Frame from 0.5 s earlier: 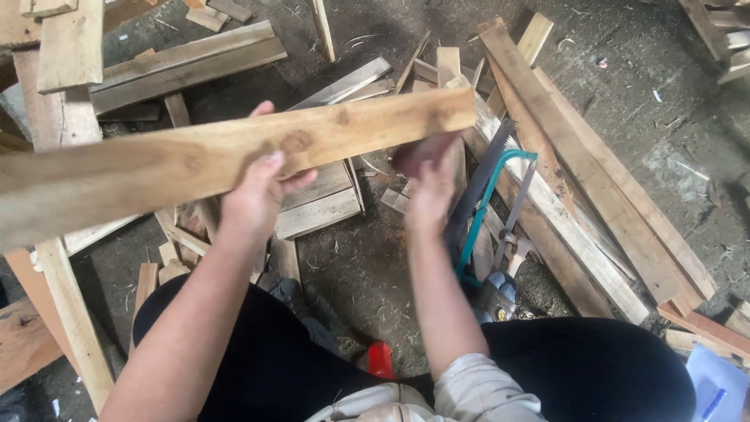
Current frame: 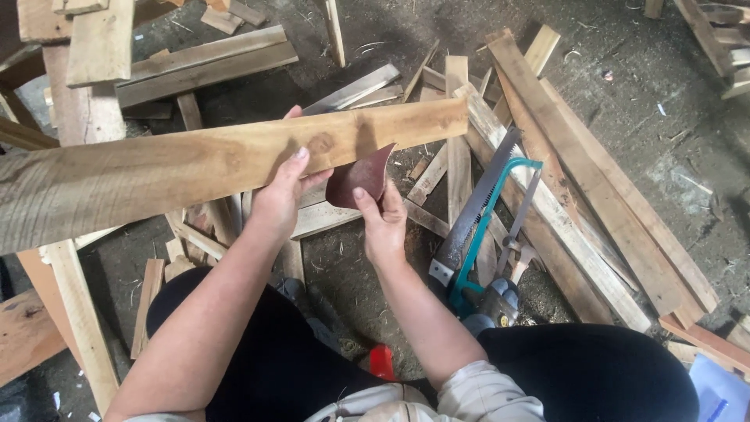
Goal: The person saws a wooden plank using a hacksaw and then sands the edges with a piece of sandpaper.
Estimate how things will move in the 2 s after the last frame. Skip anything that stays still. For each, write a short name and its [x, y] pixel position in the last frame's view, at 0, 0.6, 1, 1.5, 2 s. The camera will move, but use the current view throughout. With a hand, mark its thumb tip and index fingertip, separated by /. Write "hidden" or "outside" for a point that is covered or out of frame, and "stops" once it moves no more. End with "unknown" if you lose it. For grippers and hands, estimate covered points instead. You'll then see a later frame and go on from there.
long wooden plank: [234, 161] [206, 157] [218, 174] [199, 154] [462, 92]
reddish-brown sandpaper piece: [360, 181] [371, 138] [389, 144] [400, 161] [364, 135]
left hand: [307, 151]/[293, 110] [344, 195]/[340, 163] [334, 191]/[339, 157] [321, 207]/[321, 186] [330, 188]/[320, 164]
right hand: [355, 190]/[378, 164] [372, 169]/[367, 138] [404, 171]/[396, 142] [410, 188]/[404, 161] [389, 171]/[405, 149]

